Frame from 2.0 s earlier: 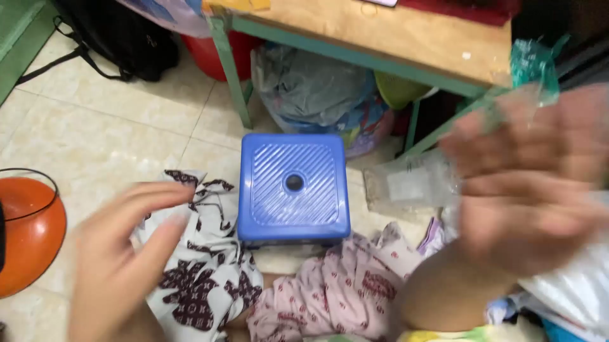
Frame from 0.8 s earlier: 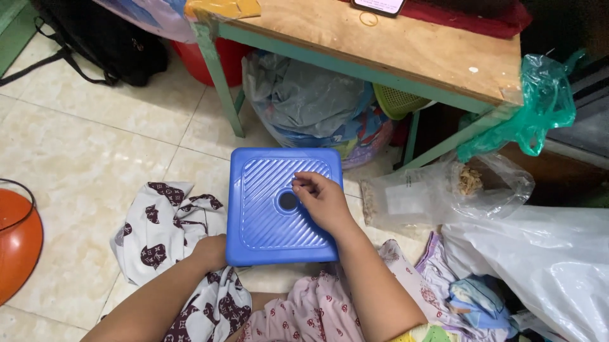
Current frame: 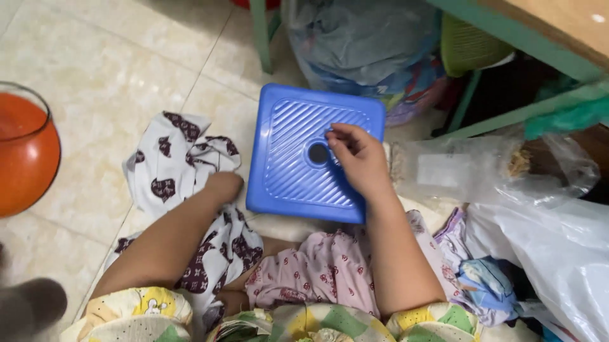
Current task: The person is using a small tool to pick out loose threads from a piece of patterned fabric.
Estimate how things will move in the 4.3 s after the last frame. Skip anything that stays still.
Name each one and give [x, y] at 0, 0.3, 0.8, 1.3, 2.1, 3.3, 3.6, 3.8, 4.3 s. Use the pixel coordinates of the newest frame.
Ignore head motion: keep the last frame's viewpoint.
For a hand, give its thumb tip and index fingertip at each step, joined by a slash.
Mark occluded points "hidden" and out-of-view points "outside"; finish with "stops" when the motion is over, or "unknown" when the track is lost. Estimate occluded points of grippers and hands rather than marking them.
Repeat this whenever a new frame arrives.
white fabric with brown monogram patches: [190, 181] [190, 181] [190, 181] [190, 181] [190, 181] [261, 171] [289, 187] [290, 185] [292, 170]
seam ripper with cream handle: hidden hidden hidden hidden [194, 107] [333, 252] [245, 159] [244, 159] [169, 143]
left hand: [232, 186]/[233, 188] [224, 178]/[221, 178] [249, 210]/[244, 210] [241, 212]/[238, 214] [204, 116]/[211, 131] [340, 256]/[325, 272] [266, 167]/[261, 146] [261, 170]/[248, 145] [198, 129]/[202, 126]
right hand: [331, 144]/[331, 126] [331, 146]/[332, 130] [334, 143]/[335, 129] [341, 140]/[342, 127] [332, 147]/[331, 133] [336, 219]/[324, 187] [371, 141]/[364, 145] [387, 133]/[378, 130] [431, 132]/[418, 115]

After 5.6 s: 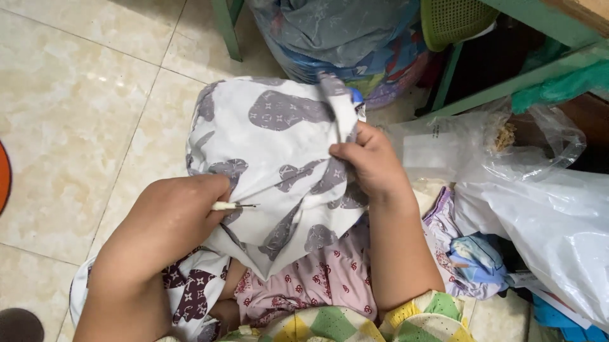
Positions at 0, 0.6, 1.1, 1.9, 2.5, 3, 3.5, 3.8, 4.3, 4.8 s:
white fabric with brown monogram patches: [271, 171] [279, 173] [272, 173] [268, 172] [264, 162] [260, 159] [260, 161] [263, 160] [265, 161] [261, 167]
seam ripper with cream handle: [231, 206] [229, 165] [212, 158] [174, 150] [303, 233] [263, 221] [291, 222] [272, 209] [260, 197] [284, 201]
left hand: [215, 219]/[217, 206] [252, 168]/[256, 160] [242, 155]/[244, 162] [207, 133]/[208, 146] [317, 207]/[312, 190] [292, 229]/[286, 183] [293, 208]/[298, 179] [283, 185]/[288, 173] [284, 192]/[268, 164] [286, 211]/[286, 185]
right hand: [337, 152]/[335, 139] [348, 163]/[325, 137] [332, 166]/[327, 140] [333, 170]/[327, 160] [341, 169]/[322, 161] [329, 173]/[313, 170] [316, 175]/[308, 168] [324, 177]/[312, 182] [314, 186]/[307, 191] [314, 191]/[308, 183]

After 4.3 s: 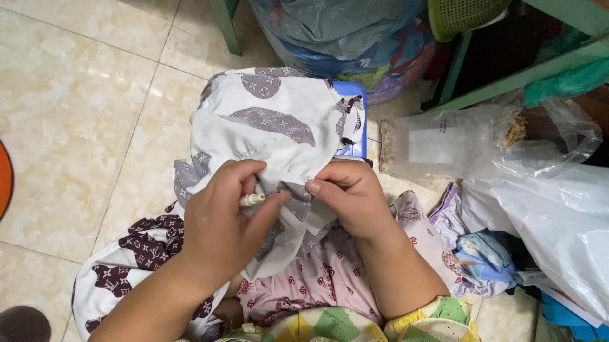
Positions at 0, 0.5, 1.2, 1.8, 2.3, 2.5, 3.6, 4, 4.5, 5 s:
seam ripper with cream handle: [255, 199] [280, 203] [286, 195] [288, 193] [259, 192] [267, 195] [288, 196] stops
left hand: [280, 193]/[262, 164] [283, 213]/[282, 186] [286, 207]/[282, 186] [287, 202]/[291, 188] [257, 193]/[265, 192] [264, 198]/[277, 182] [282, 205]/[285, 191] stops
right hand: [313, 185]/[305, 190] [313, 189]/[306, 182] [311, 187]/[303, 180] [311, 188]/[306, 189] [300, 191]/[292, 189] [312, 181]/[306, 179] [318, 180]/[308, 186] [318, 181]/[315, 194] [319, 181]/[314, 190] [317, 181]/[307, 185]

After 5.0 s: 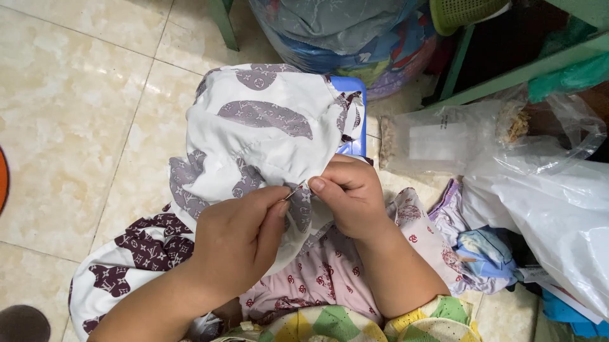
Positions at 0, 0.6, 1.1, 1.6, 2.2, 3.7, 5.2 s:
white fabric with brown monogram patches: [257, 161] [262, 157] [263, 156] [265, 159] [268, 157] [269, 166] [271, 162]
seam ripper with cream handle: [287, 197] [260, 191] [249, 184] [236, 184] [237, 178] [244, 162] [238, 164]
left hand: [282, 206]/[284, 193] [278, 188]/[279, 186] [272, 184]/[273, 184] [265, 177]/[264, 177] [275, 182]/[263, 174] [266, 164]/[271, 166] [263, 145]/[263, 155]
right hand: [315, 183]/[305, 186] [305, 186]/[304, 191] [343, 155]/[335, 164] [396, 133]/[388, 143] [313, 156]/[304, 153] [311, 164]/[306, 166] [296, 170]/[297, 176]

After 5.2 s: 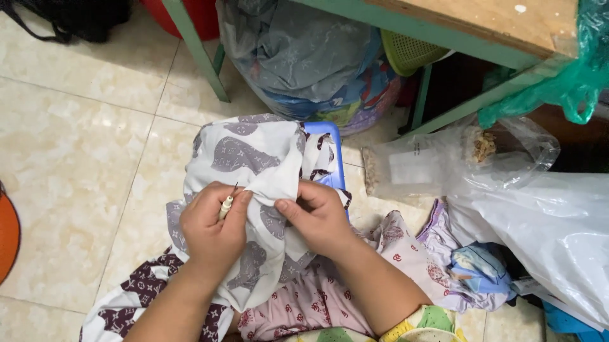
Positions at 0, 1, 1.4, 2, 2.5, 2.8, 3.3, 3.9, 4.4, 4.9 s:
white fabric with brown monogram patches: [255, 199] [252, 185] [249, 186] [245, 190] stops
seam ripper with cream handle: [227, 203] [263, 197] [263, 200] [259, 214] [267, 210] [265, 207] [268, 207] [262, 209] [266, 209] [259, 211]
left hand: [247, 187]/[248, 194] [265, 205]/[275, 198] [264, 207]/[273, 197] [265, 218]/[264, 199] [271, 214]/[270, 199] [269, 212]/[270, 198] [269, 212]/[268, 198] [264, 208]/[271, 194] [265, 211]/[273, 200] [259, 210]/[266, 196]
right hand: [278, 205]/[279, 209] [294, 184]/[289, 185] [296, 182]/[296, 180] [302, 186]/[296, 182] [303, 191]/[299, 186] [302, 191]/[298, 185] [302, 191]/[297, 185] [298, 193]/[294, 194] stops

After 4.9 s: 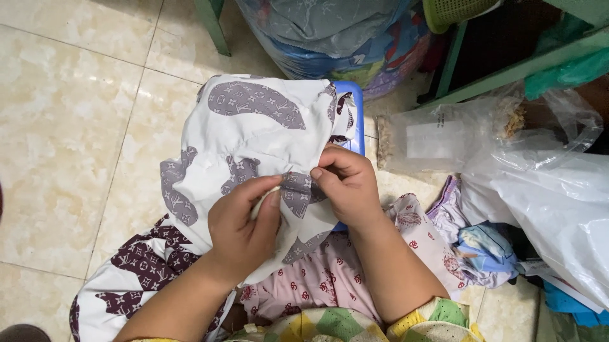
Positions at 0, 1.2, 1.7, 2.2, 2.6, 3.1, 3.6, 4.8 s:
seam ripper with cream handle: [271, 193] [282, 178] stops
left hand: [271, 192]/[281, 175] [279, 182]/[289, 168] stops
right hand: [314, 172]/[308, 175] [315, 166]/[308, 161] [314, 168]/[306, 163] [315, 167]/[307, 162] [314, 167]/[305, 163] [312, 167]/[305, 167] [312, 165]/[306, 159] [310, 166]/[304, 160]

